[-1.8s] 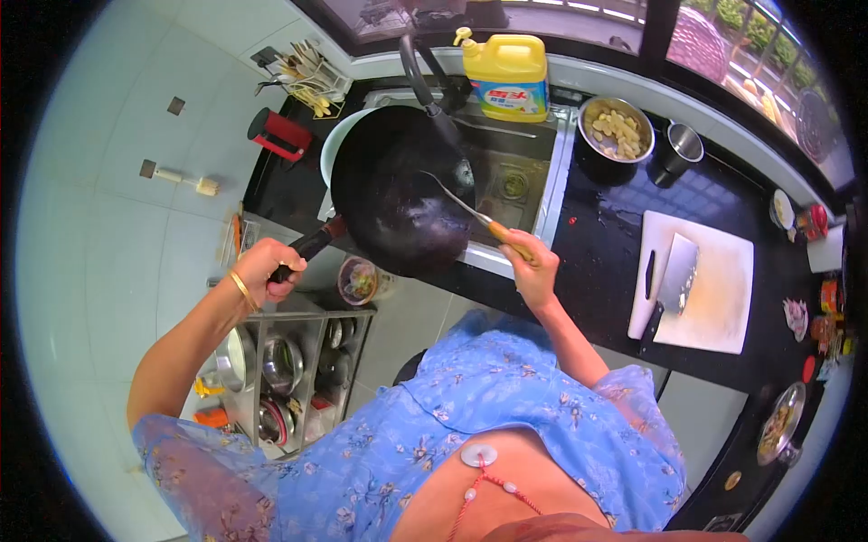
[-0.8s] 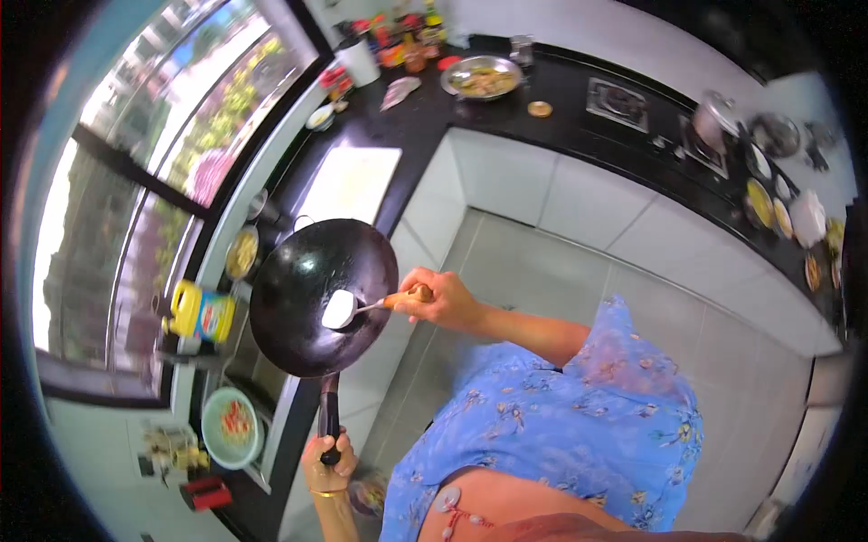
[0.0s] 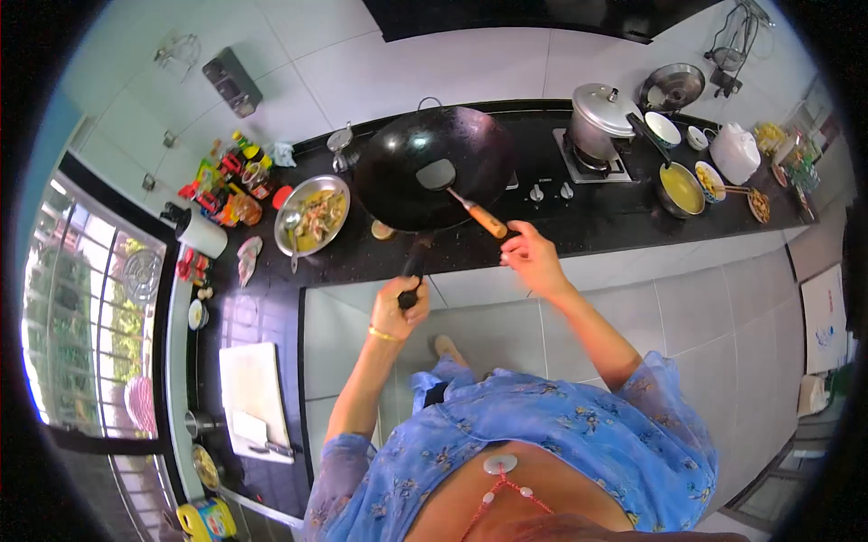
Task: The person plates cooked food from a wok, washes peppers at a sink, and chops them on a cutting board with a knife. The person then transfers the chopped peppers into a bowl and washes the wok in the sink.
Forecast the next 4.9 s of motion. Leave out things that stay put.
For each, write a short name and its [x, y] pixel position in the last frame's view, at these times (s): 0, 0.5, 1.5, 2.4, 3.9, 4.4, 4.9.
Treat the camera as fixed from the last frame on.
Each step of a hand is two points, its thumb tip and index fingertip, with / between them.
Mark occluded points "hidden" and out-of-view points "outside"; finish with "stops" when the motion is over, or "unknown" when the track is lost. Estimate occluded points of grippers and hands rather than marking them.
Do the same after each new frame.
black wok: [434, 169] [460, 136] [461, 132] [447, 136] stops
metal spatula with wooden handle: [461, 201] [478, 148] [478, 148] [478, 148] [492, 146] [467, 126] [390, 159]
left hand: [411, 278]/[421, 289] [427, 200]/[433, 207] [473, 195]/[473, 204] [400, 272]/[412, 269] [360, 391]/[365, 384] [410, 392]/[405, 389] [408, 425]/[406, 421]
right hand: [503, 256]/[509, 229] [531, 214]/[534, 213] [536, 198]/[535, 194] [530, 195]/[540, 196] [528, 128]/[536, 122] [501, 141]/[503, 132] [450, 132]/[443, 125]

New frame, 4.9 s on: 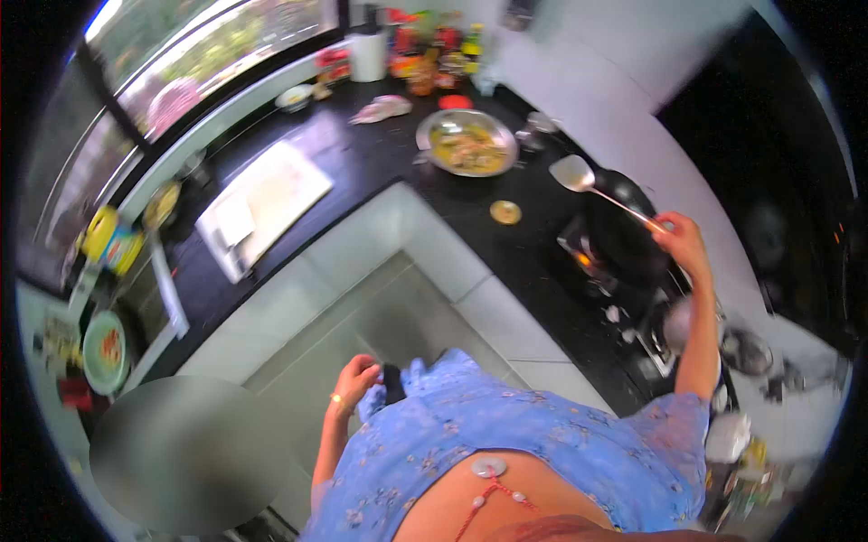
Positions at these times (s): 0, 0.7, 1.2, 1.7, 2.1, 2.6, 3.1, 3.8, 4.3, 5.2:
metal spatula with wooden handle: [617, 203] [134, 256] [176, 262] [174, 271] [152, 298] [164, 319] [246, 311] [467, 302] [542, 215] [658, 269]
pale green bowl of chopped peppers: [107, 351] [107, 351] [107, 351] [107, 351] [104, 351] [101, 357] [116, 340] [290, 143] [342, 119] [407, 124]
left hand: [377, 367]/[375, 361] [243, 423]/[243, 419] [195, 416]/[196, 415] [120, 381]/[124, 383] [111, 378]/[114, 379] [113, 385]/[118, 386] [135, 371]/[140, 372] [274, 185]/[275, 188] [335, 161]/[332, 157] [363, 220]/[364, 214]
right hand: [659, 237]/[657, 225] [144, 252]/[141, 240] [192, 255]/[190, 247] [183, 284]/[184, 272] [152, 322]/[157, 311] [169, 351]/[174, 338] [263, 368]/[269, 351] [460, 375]/[477, 364] [527, 275]/[542, 270] [646, 307]/[655, 299]

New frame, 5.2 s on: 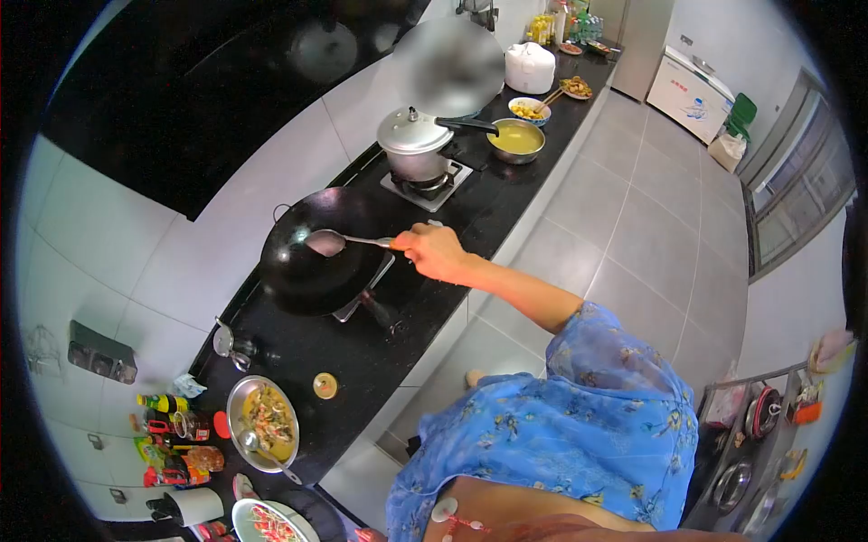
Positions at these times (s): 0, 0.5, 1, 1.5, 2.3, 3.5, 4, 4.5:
metal spatula with wooden handle: [364, 240] [379, 253] [372, 264] [384, 267] [384, 267] [384, 267] [384, 267] [375, 269]
left hand: [369, 521]/[363, 521] [364, 523]/[362, 527] [349, 519]/[344, 522] [419, 459]/[411, 456] [574, 422]/[572, 409] [371, 484]/[364, 479] [405, 467]/[397, 460] [360, 468]/[350, 462]
right hand: [410, 254]/[400, 244] [427, 262]/[411, 255] [421, 282]/[406, 267] [505, 268]/[482, 276] [699, 436]/[663, 468] [440, 392]/[443, 395] [448, 395]/[459, 393] [438, 244]/[432, 265]

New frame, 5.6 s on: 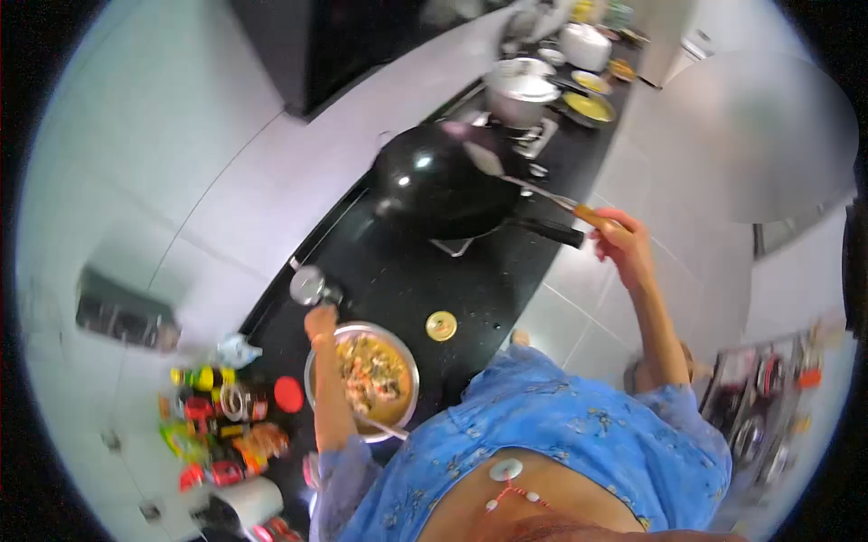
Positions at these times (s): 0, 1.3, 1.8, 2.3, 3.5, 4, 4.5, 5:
metal spatula with wooden handle: [542, 192] [563, 185] [582, 149] [558, 163] [465, 242] outside outside outside
steel oil pot with spout: [313, 287] [309, 281] [385, 242] [427, 239] outside outside outside outside
left hand: [332, 310]/[327, 315] [279, 308]/[290, 319] [352, 268]/[362, 284] [399, 273]/[409, 288] outside outside [686, 541]/[685, 536] outside
right hand: [606, 224]/[599, 212] [613, 204]/[601, 204] [633, 160]/[620, 161] [587, 146]/[581, 153] [573, 200]/[552, 204] outside outside outside

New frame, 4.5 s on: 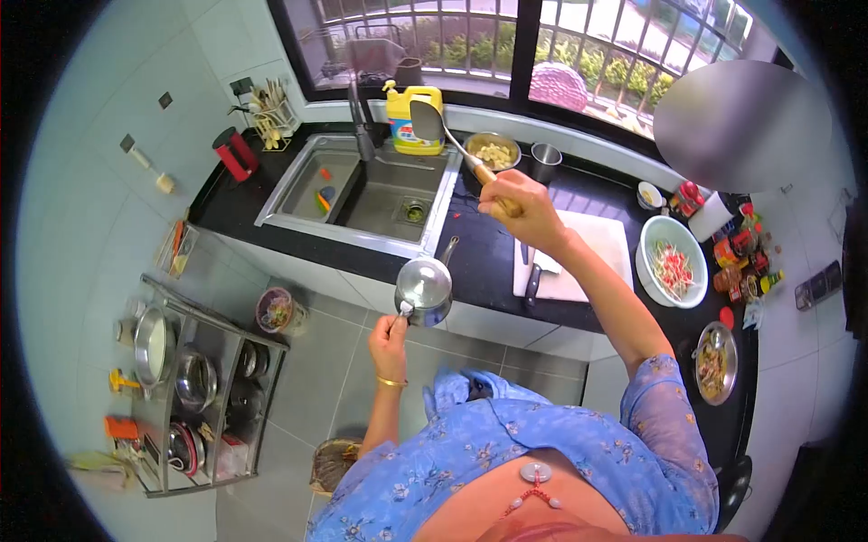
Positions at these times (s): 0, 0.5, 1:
metal spatula with wooden handle: [461, 152] [636, 198] [762, 476]
steel oil pot with spout: [425, 290] [491, 272] [652, 315]
left hand: [401, 319]/[403, 328] [457, 290]/[456, 299] [628, 302]/[614, 313]
right hand: [486, 208]/[490, 200] [674, 235]/[667, 234] [749, 503]/[746, 501]

